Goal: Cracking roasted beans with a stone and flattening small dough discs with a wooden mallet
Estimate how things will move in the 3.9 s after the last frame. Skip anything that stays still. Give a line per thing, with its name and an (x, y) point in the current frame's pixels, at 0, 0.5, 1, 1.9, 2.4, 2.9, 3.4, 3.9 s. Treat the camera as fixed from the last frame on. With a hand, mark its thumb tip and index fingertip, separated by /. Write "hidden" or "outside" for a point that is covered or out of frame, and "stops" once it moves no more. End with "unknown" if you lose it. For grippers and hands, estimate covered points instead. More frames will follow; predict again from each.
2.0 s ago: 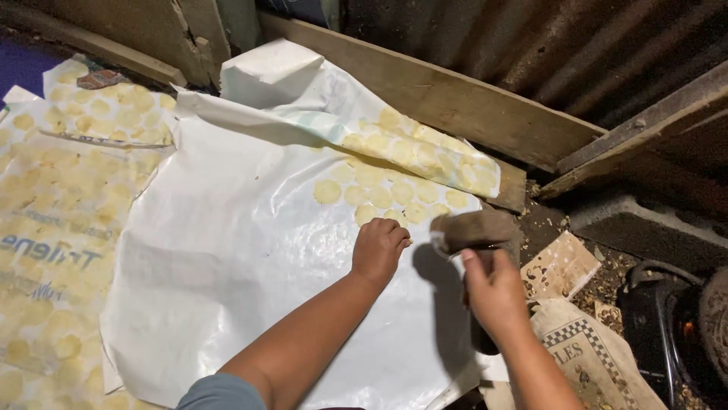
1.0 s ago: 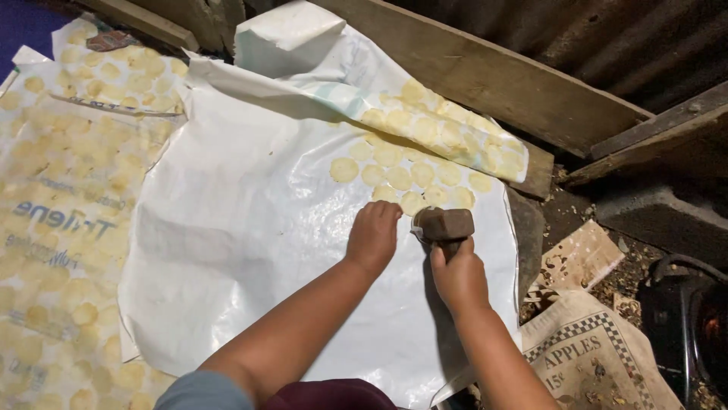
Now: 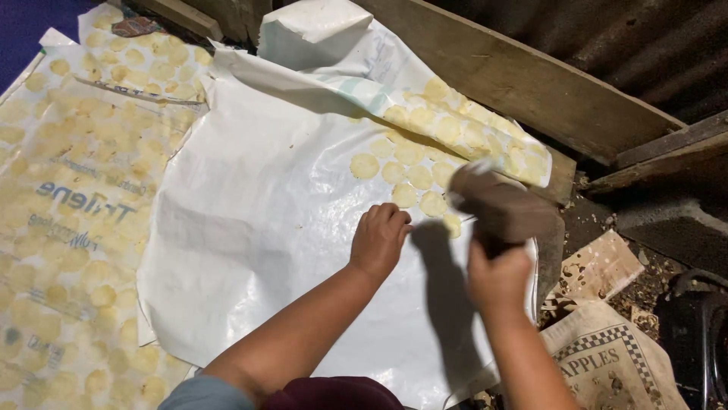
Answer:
wooden mallet: (503, 222) (590, 199) (441, 237) (419, 226) (413, 220) (407, 212) (428, 203) (383, 181)
left hand: (409, 227)/(407, 223) (421, 227)/(425, 211) (383, 223)/(382, 215) (365, 224)/(372, 212) (364, 215)/(361, 209) (342, 235)/(340, 222) (365, 183)/(363, 167) (337, 198)/(329, 168)
right hand: (468, 240)/(482, 243) (545, 208)/(576, 209) (434, 248)/(460, 237) (416, 229)/(434, 238) (409, 240)/(431, 239) (401, 231)/(423, 226) (411, 218)/(431, 228) (376, 199)/(399, 196)

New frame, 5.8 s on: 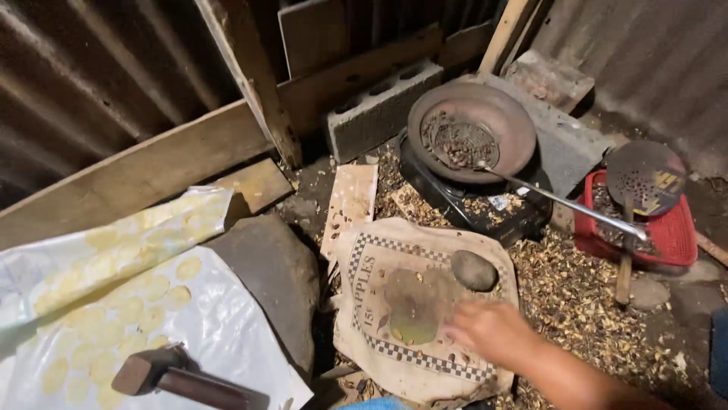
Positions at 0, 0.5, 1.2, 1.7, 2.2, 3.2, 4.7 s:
wire skimmer with metal handle: (510, 180) (502, 178) (501, 184) (494, 273) (720, 258) (649, 278) (649, 278)
perforated spatula with wooden handle: (632, 211) (632, 211) (632, 211) (632, 211) (632, 211) (528, 139) (501, 130)
scoop of dark roasted beans: (461, 146) (473, 149) (471, 154) (422, 276) (426, 289) (421, 293) (420, 291)
right hand: (451, 319)/(453, 316) (568, 209)/(554, 201) (586, 247)/(572, 228) (613, 348)/(590, 319) (685, 333)/(689, 327) (568, 182)/(563, 169) (548, 195)/(542, 177)

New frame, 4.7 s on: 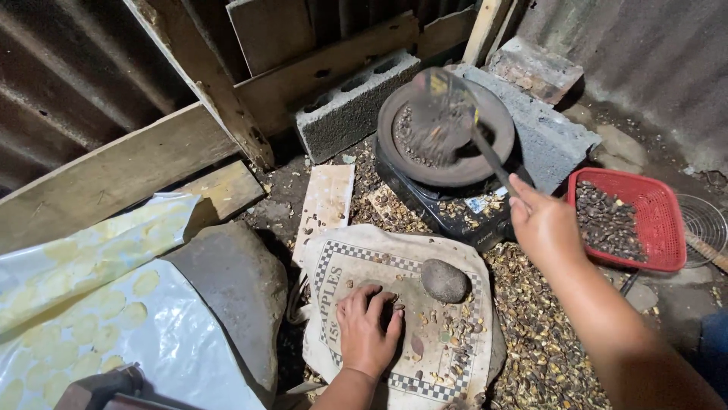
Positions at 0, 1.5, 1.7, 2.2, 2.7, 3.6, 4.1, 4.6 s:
perforated spatula with wooden handle: (472, 131) (468, 154) stops
round grey stone: (445, 280) (453, 286) (437, 289) (423, 288) (416, 307) (408, 293) (405, 288) (401, 286)
left hand: (399, 313)/(390, 297) (412, 315)/(398, 296) (393, 310)/(389, 298) (403, 310)/(395, 301) (396, 305)/(394, 298) (394, 305)/(388, 294) (386, 303)/(380, 299) (384, 308)/(380, 297)
right hand: (521, 201)/(516, 181) (445, 302)/(443, 275) (433, 302)/(429, 272) (410, 296)/(417, 272) (432, 315)/(413, 298) (405, 308)/(400, 278) (405, 308)/(401, 283) (396, 292)/(399, 267)

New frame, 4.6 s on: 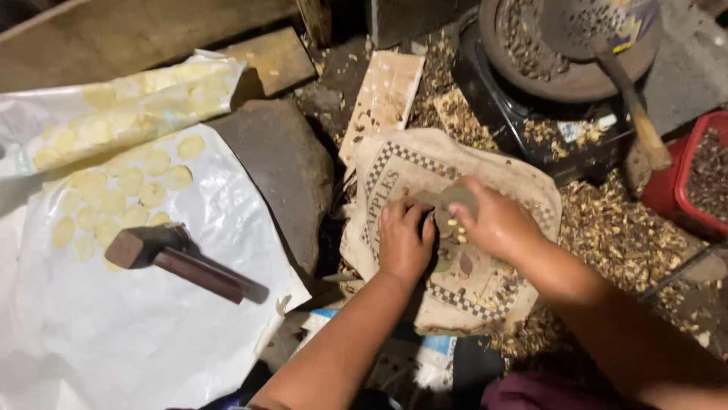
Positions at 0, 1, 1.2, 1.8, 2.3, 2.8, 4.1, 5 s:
round grey stone: (458, 204) (471, 207) (482, 193) (474, 216) (449, 211) (453, 200) (430, 204) (480, 186)
left hand: (432, 224)/(430, 211) (430, 217)/(431, 203) (431, 217)/(429, 201) (438, 216)/(431, 207) (417, 217)/(419, 203) (431, 209)/(424, 208) (407, 212)/(408, 203) (410, 212)/(414, 206)
right hand: (454, 209)/(461, 184) (469, 216)/(469, 188) (474, 206)/(479, 173) (464, 227)/(477, 209) (446, 224)/(442, 195) (452, 216)/(449, 190) (432, 213)/(432, 181) (471, 196)/(479, 171)

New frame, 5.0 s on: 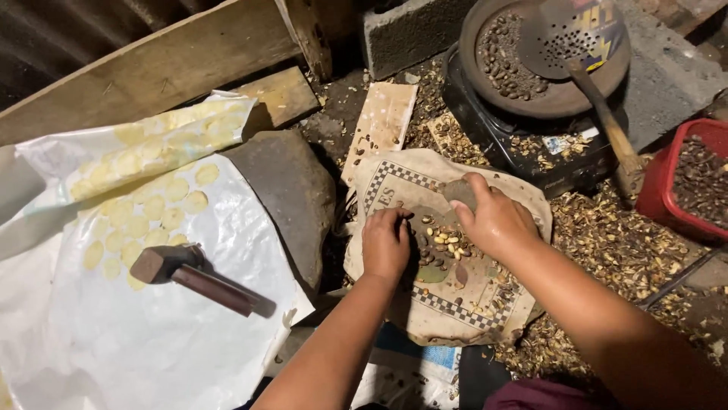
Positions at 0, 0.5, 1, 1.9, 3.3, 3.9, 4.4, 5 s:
perforated spatula with wooden handle: (578, 73) (578, 73) (578, 73) (578, 73) (564, 103) (569, 53) (566, 82) (566, 82)
round grey stone: (462, 194) (486, 189) (491, 218) stops
left hand: (405, 222)/(409, 216) (411, 221)/(413, 217) (398, 228)/(404, 220) (452, 303)/(446, 284) (447, 301)/(454, 316) (460, 310)/(480, 324) (419, 268)/(434, 269) (435, 247)/(446, 241)
right hand: (456, 204)/(463, 180) (475, 213)/(474, 180) (440, 227)/(440, 226) (450, 279)/(454, 296) (616, 139)/(599, 129) (611, 151)/(616, 121) (533, 198)/(524, 187) (471, 264)/(468, 253)

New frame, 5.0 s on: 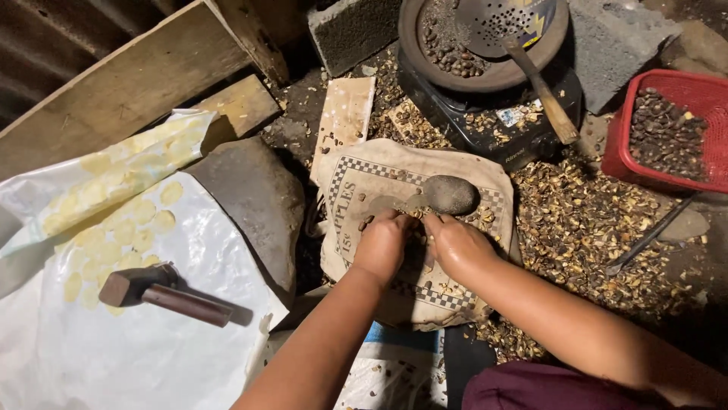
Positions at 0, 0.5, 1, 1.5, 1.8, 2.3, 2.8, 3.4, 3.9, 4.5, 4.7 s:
wooden mallet: (157, 294) (157, 294) (157, 294) (157, 294) (157, 294) (157, 294) (157, 294) (157, 294) (144, 276) (143, 168) (183, 197)
handful of pale yellow kernels: (416, 214) (398, 232) (386, 275) (376, 283) (341, 260) (351, 260) (371, 249) (83, 225) (72, 298) (132, 242) (96, 281)
left hand: (397, 231)/(408, 223) (405, 238)/(401, 232) (393, 259)/(402, 263) (396, 275)/(397, 276) (339, 234)/(359, 237) (345, 239)/(361, 233) (368, 228)/(385, 220) (118, 195)/(151, 185) (108, 272)/(113, 267) (163, 225)/(160, 221) (136, 256)/(136, 247)
right hand: (434, 242)/(430, 232) (446, 247)/(435, 235) (421, 248)/(414, 246) (425, 237)/(430, 244) (418, 232)/(422, 231) (390, 218)/(391, 216) (397, 234)/(383, 227) (333, 214)/(332, 200) (155, 296)/(168, 277) (134, 202)/(152, 190) (166, 214)/(199, 198)

